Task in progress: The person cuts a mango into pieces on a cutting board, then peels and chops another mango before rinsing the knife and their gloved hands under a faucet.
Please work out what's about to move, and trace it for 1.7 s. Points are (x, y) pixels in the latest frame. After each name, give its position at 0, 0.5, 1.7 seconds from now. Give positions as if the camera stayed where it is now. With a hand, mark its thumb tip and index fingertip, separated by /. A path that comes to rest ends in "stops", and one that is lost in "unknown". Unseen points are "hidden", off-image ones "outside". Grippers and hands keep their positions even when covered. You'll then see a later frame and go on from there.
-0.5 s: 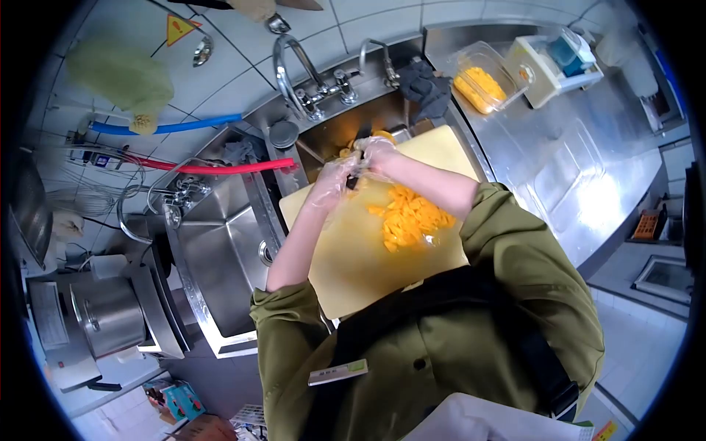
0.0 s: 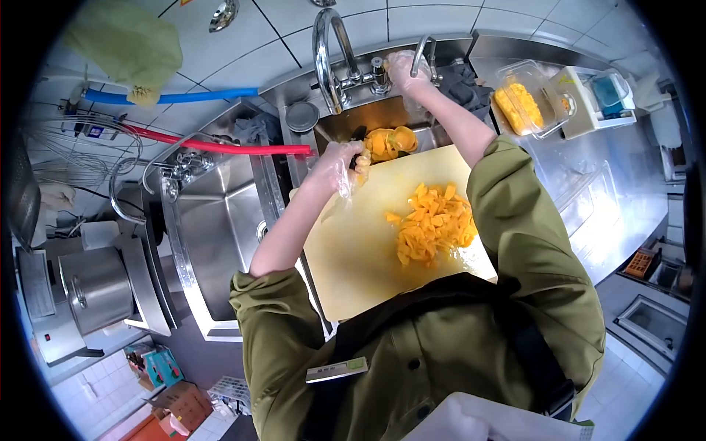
black-handled kitchen knife: (357, 154) (356, 139) (333, 146)
left hand: (363, 145)/(361, 148) (357, 130)/(363, 135) (287, 163)/(288, 169)
right hand: (393, 65)/(392, 66) (396, 84)/(400, 84) (385, 136)/(385, 135)

